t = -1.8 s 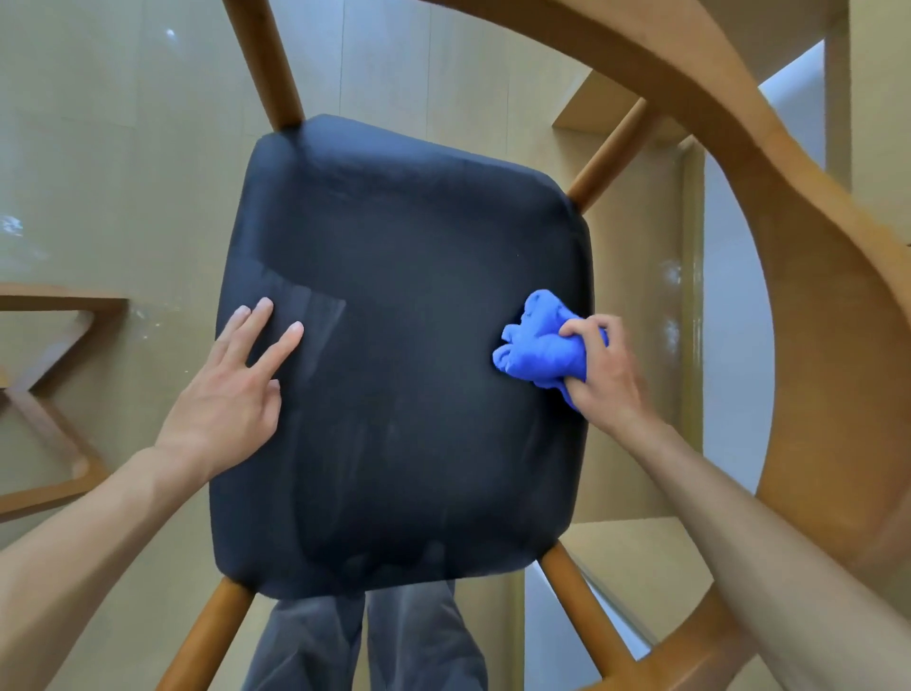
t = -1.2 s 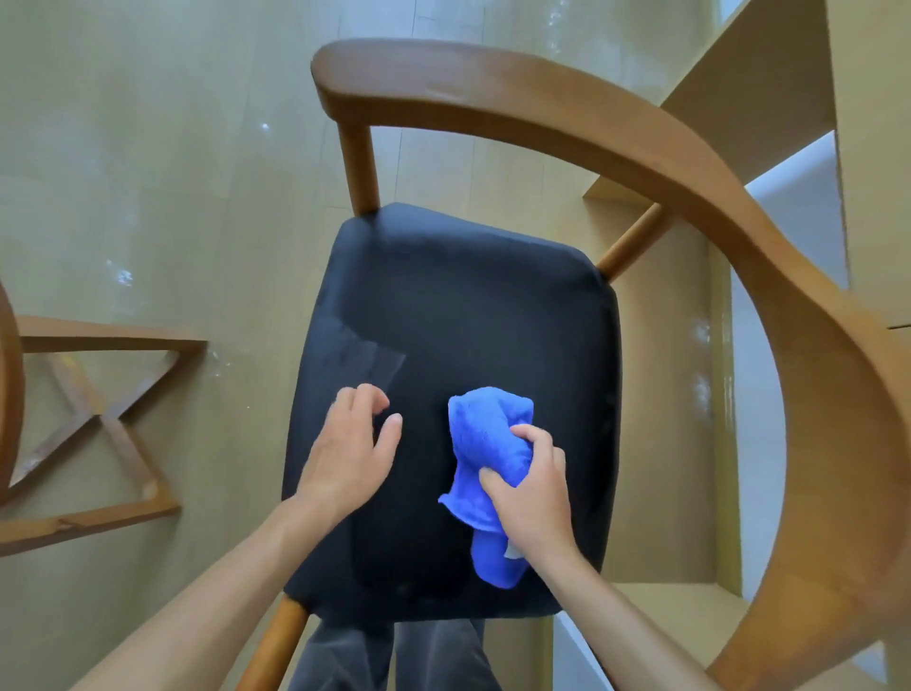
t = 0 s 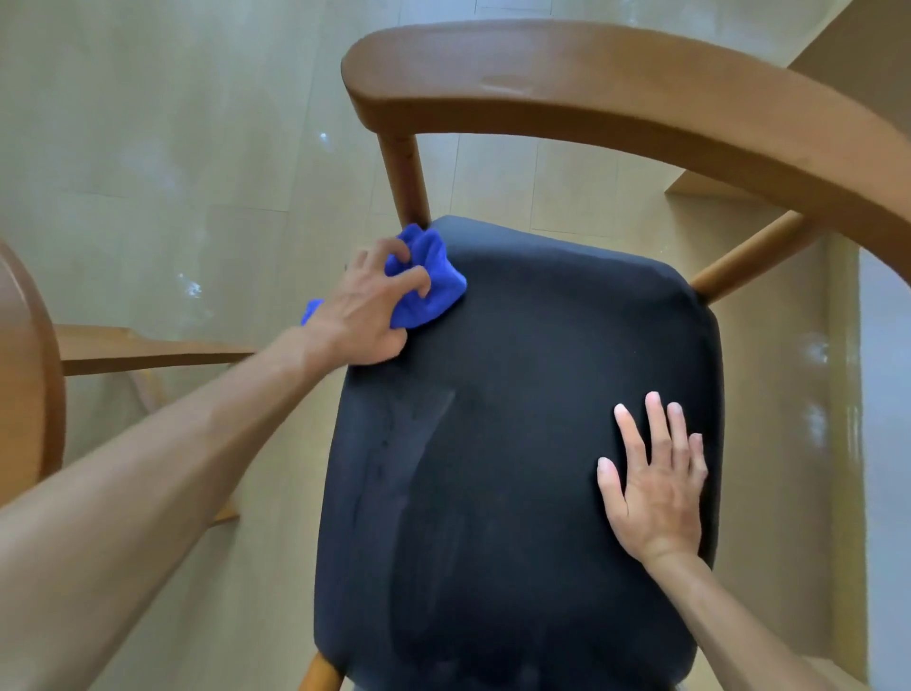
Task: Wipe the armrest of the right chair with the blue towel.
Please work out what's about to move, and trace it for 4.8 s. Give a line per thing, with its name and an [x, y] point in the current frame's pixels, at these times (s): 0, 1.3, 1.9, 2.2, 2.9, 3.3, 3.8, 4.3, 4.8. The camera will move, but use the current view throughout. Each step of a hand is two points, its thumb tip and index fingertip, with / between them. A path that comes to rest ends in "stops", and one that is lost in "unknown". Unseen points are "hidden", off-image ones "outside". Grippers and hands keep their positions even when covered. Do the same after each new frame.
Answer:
blue towel: [406, 289] [449, 285] [428, 572] [371, 474] [518, 607] [496, 668] [441, 467] [597, 449] [727, 448]
left hand: [380, 319]/[413, 294] [458, 307]/[458, 264] [427, 597]/[464, 564] [376, 504]/[391, 461] [530, 627]/[576, 608] outside [450, 496]/[457, 444] [534, 420]/[555, 410] [463, 468]/[460, 405]
right hand: [608, 456]/[627, 408] [609, 453]/[629, 403] [607, 453]/[628, 404] [606, 453]/[627, 405] [605, 452]/[623, 402] [607, 458]/[621, 408] [604, 472]/[625, 420] [532, 472]/[604, 422] [730, 464]/[738, 406]

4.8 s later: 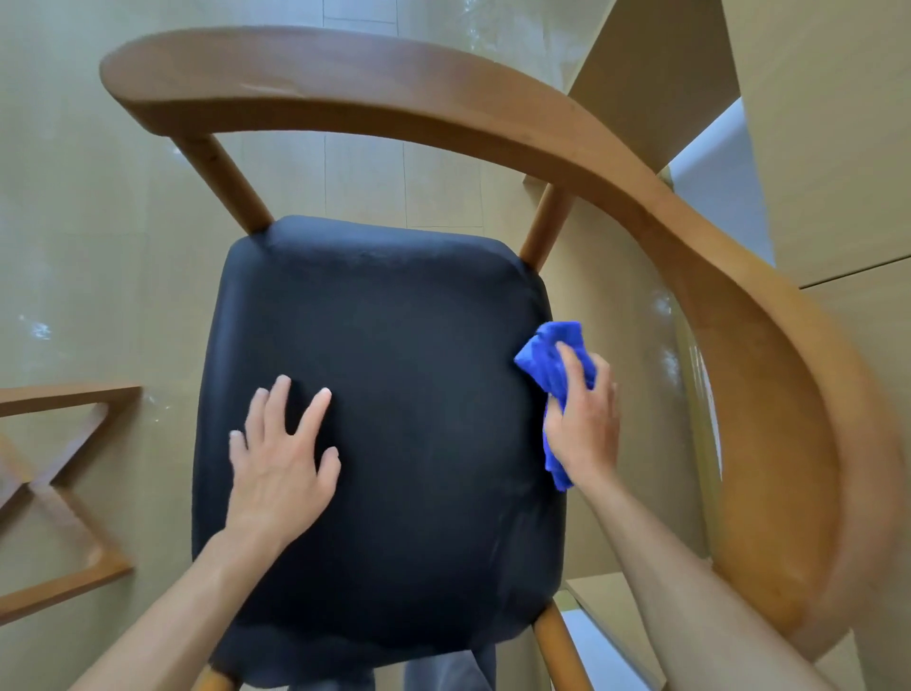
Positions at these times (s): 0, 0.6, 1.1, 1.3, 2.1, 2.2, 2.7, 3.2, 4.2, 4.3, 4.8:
blue towel: [558, 388] [479, 456] [326, 248] [278, 279] [446, 615] [434, 639] outside hidden hidden hidden hidden
left hand: [328, 450]/[318, 391] [301, 509]/[286, 439] [303, 508]/[283, 437] [302, 489]/[282, 431] [275, 519]/[277, 462] [274, 550]/[279, 495] outside unknown
right hand: [562, 400]/[561, 350] [509, 457]/[458, 431] [324, 272]/[307, 216] [306, 293]/[254, 265] [465, 619]/[444, 579] [449, 636]/[423, 600] unknown

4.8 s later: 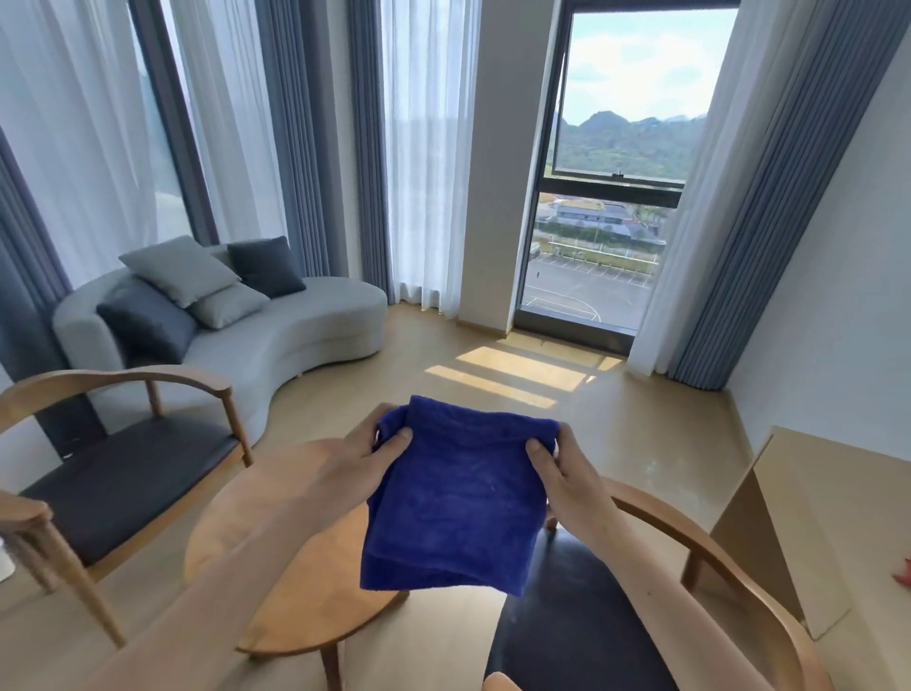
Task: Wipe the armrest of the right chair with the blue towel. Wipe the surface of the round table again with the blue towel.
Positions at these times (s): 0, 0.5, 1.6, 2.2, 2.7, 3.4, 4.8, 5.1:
blue towel: [460, 496] [408, 503] [214, 505] [287, 506] [303, 516] [375, 505] [310, 456] [338, 453]
left hand: [412, 423]/[424, 422] [371, 503]/[360, 412] [192, 485]/[195, 474] [276, 480]/[279, 470] [281, 508]/[293, 504] [278, 489]/[281, 488] [267, 505]/[274, 493] [270, 503]/[277, 491]
right hand: [530, 438]/[523, 435] [462, 502]/[461, 437] [239, 491]/[255, 470] [308, 511]/[322, 501] [292, 529]/[311, 508] [373, 493]/[389, 485] [294, 453]/[313, 438] [328, 456]/[335, 439]

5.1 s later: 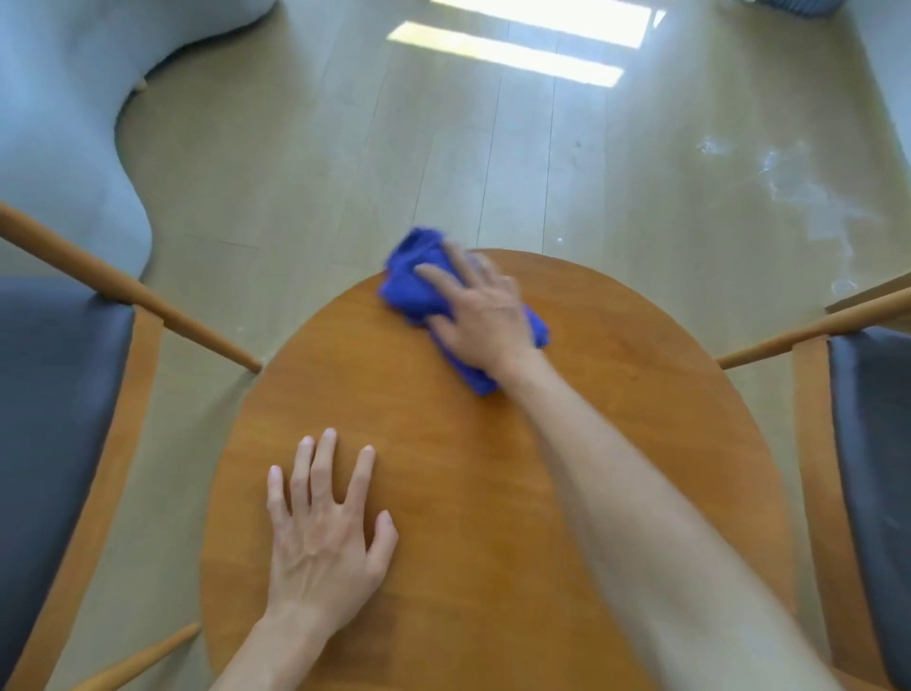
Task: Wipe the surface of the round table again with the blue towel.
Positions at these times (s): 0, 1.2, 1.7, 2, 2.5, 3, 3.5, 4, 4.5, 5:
blue towel: [455, 306] outside [709, 624] [431, 587] [715, 557] [466, 336] [514, 294] [749, 555] [328, 450] [313, 687]
left hand: [380, 513]/[360, 456] [305, 581]/[323, 509] [306, 586]/[327, 502] [273, 591]/[323, 500] [337, 561]/[329, 512] [335, 561]/[327, 510] [338, 561]/[325, 510] [340, 564]/[330, 508] [295, 625]/[297, 573] [289, 623]/[237, 593]
right hand: [432, 320]/[426, 268] outside [672, 596]/[727, 570] [392, 613]/[413, 542] [686, 568]/[706, 516] [429, 349]/[463, 296] [492, 313]/[498, 266] [710, 537]/[765, 516] [305, 487]/[305, 420] outside/[388, 610]

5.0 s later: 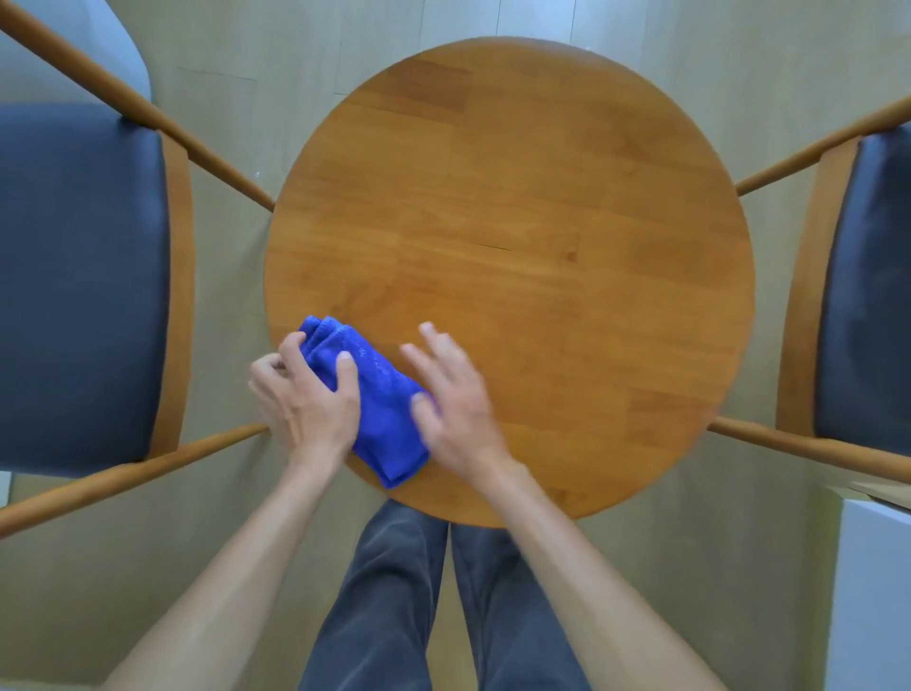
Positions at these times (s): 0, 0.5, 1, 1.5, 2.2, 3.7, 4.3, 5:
blue towel: [364, 399] [452, 426] [481, 421] [469, 391] [330, 250] [654, 234] [503, 215] [722, 333]
left hand: [342, 358]/[301, 340] [494, 423]/[474, 376] [507, 436]/[518, 387] [515, 389]/[509, 349] [362, 225]/[317, 188] [697, 256]/[715, 220] [400, 211]/[385, 177] [408, 245]/[391, 208]
right hand: [424, 398]/[413, 352] [641, 382]/[653, 344] [649, 387]/[656, 349] [662, 382]/[658, 345] [665, 382]/[673, 347] [650, 288]/[665, 270] [449, 218]/[481, 175] [698, 317]/[737, 292]

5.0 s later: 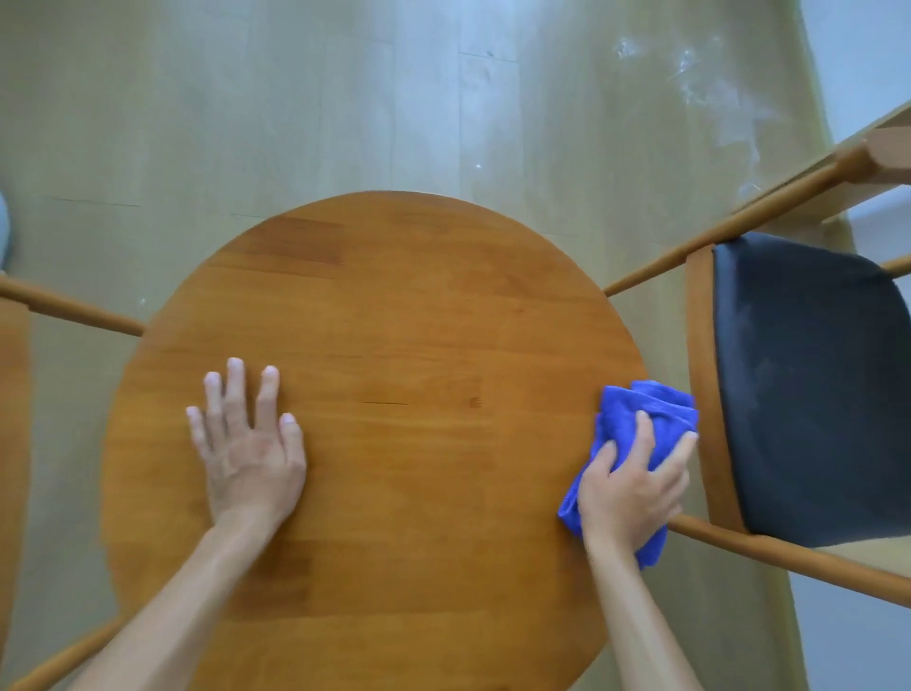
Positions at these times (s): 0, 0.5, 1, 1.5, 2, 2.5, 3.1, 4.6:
blue towel: [633, 463] [273, 301] [576, 483] [323, 620] hidden hidden hidden outside
left hand: [284, 417]/[264, 372] [255, 425]/[253, 380] [261, 466]/[248, 413] [252, 536]/[247, 486] unknown
right hand: [608, 447]/[639, 418] [244, 319]/[240, 272] [542, 494]/[570, 451] [327, 595]/[332, 508] unknown

